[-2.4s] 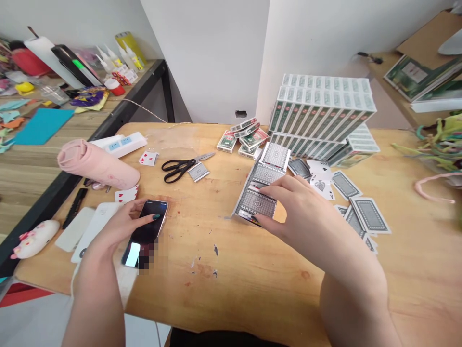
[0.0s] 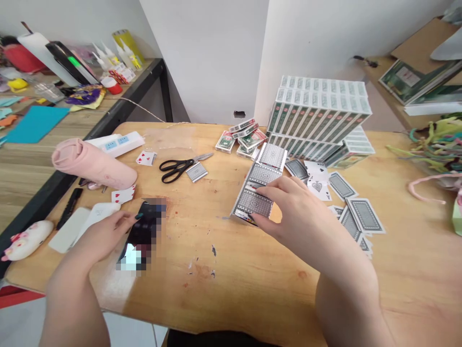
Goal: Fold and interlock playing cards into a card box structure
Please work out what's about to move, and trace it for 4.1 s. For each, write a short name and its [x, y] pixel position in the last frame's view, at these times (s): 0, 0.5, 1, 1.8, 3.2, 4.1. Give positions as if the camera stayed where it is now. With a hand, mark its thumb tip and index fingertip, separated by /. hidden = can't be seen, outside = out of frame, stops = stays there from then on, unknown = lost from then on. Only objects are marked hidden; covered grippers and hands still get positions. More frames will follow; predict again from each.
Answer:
left hand: [135, 217]/[132, 220] [165, 214]/[148, 207] [163, 208]/[149, 209] [164, 206]/[151, 202] [244, 209]/[252, 191] [247, 209]/[254, 193]

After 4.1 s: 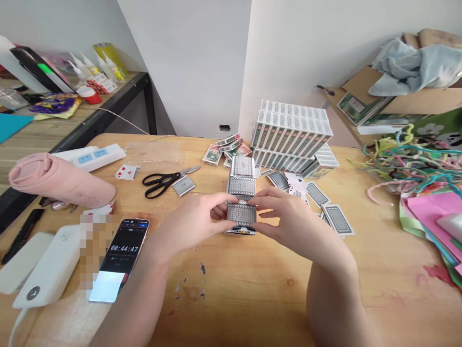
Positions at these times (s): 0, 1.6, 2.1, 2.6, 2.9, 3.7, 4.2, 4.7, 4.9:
box structure of interlocked playing cards: [242, 194] [242, 197] [241, 196] [241, 196] [239, 197] [240, 197] [245, 196] [230, 191] [227, 194]
left hand: [237, 222]/[242, 206] [141, 233]/[127, 234] unknown
right hand: [254, 221]/[244, 211] [251, 226]/[248, 209] [248, 225]/[245, 210] [248, 225]/[246, 210] [247, 226]/[244, 210] [245, 225]/[242, 216] [225, 239]/[254, 208] [239, 224]/[255, 205] [235, 224]/[249, 206]

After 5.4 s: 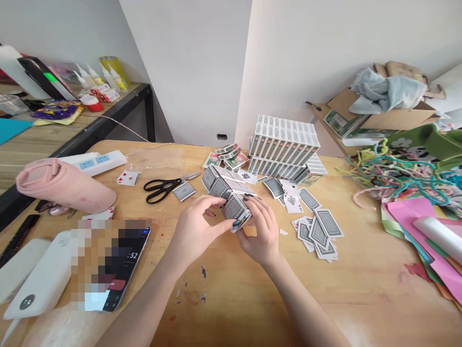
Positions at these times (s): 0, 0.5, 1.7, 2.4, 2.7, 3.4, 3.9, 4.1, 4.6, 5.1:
box structure of interlocked playing cards: [228, 196] [233, 191] [239, 195] stops
left hand: [230, 219]/[226, 203] [228, 220]/[225, 204] [230, 231]/[231, 220] [233, 233]/[233, 222] [233, 234]/[233, 224] [237, 234]/[234, 229] stops
right hand: [242, 223]/[244, 201] [246, 218]/[237, 200] [244, 229]/[235, 218] [251, 213]/[265, 193] stops

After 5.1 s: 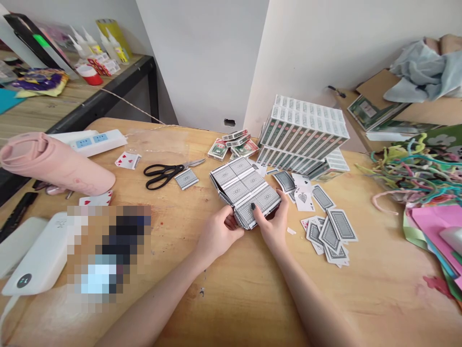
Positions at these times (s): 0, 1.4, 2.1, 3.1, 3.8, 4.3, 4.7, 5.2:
box structure of interlocked playing cards: [245, 191] [245, 191] [245, 191] [245, 190] [244, 190] [247, 202] stops
folded playing card: hidden hidden hidden hidden hidden [301, 182] [302, 183] [271, 193]
left hand: [240, 230]/[238, 225] [239, 229]/[235, 222] [240, 229]/[236, 221] [240, 229]/[235, 225] [245, 230]/[240, 225] [250, 242]/[257, 234] [242, 242]/[252, 238] [240, 232]/[241, 216]
right hand: [256, 207]/[276, 191] [255, 207]/[277, 190] [256, 207]/[276, 190] [256, 207]/[275, 192] [262, 203]/[274, 187] [306, 186]/[306, 181] [301, 181]/[297, 186] [293, 188]/[287, 188]

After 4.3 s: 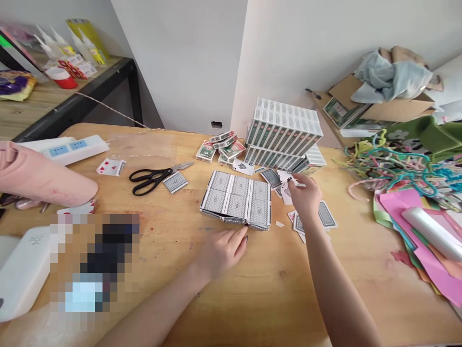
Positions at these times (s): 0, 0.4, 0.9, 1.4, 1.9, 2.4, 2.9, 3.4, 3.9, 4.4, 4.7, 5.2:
folded playing card: [286, 178] [287, 179] [258, 191] [244, 205] [238, 208] [237, 209] [236, 213] [232, 212] [236, 213] [235, 212] stops
left hand: [242, 239]/[248, 230] [234, 239]/[244, 234] [232, 229]/[231, 214] [232, 215]/[236, 220] [233, 225]/[232, 202] [232, 224]/[229, 204] [231, 222]/[230, 206] stops
right hand: [291, 182]/[291, 176] [286, 178]/[283, 182] [277, 183]/[272, 184] [255, 191]/[252, 194] [244, 198]/[248, 201] [245, 203]/[248, 201] [241, 218]/[241, 214] [239, 213]/[239, 217] [242, 213]/[250, 217] [244, 213]/[248, 217] [244, 214]/[248, 216] [239, 214]/[248, 215]

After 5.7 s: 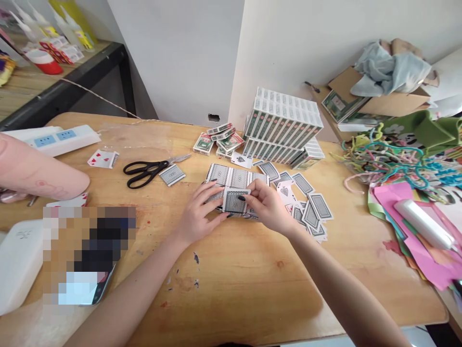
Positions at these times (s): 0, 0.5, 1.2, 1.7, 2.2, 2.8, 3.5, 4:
box structure of interlocked playing cards: [235, 189] [236, 189] [238, 191] [236, 194] [228, 216] stops
folded playing card: [236, 200] [241, 193] [272, 166] stops
spade playing card: [285, 193] [285, 193] [285, 194] [297, 185] [297, 193] [253, 221] [251, 218] [247, 216]
left hand: [226, 213]/[227, 203] [224, 209]/[227, 210] [207, 198]/[214, 194] [240, 199]/[246, 172] [221, 212]/[200, 196] [233, 226]/[237, 206] [227, 218]/[232, 203] [228, 217]/[231, 200]
right hand: [243, 197]/[248, 197] [252, 187]/[256, 190] [286, 191]/[288, 187] [296, 182]/[298, 177] [296, 188]/[295, 184] [257, 210]/[257, 201] [245, 216]/[244, 204] [240, 225]/[251, 197]

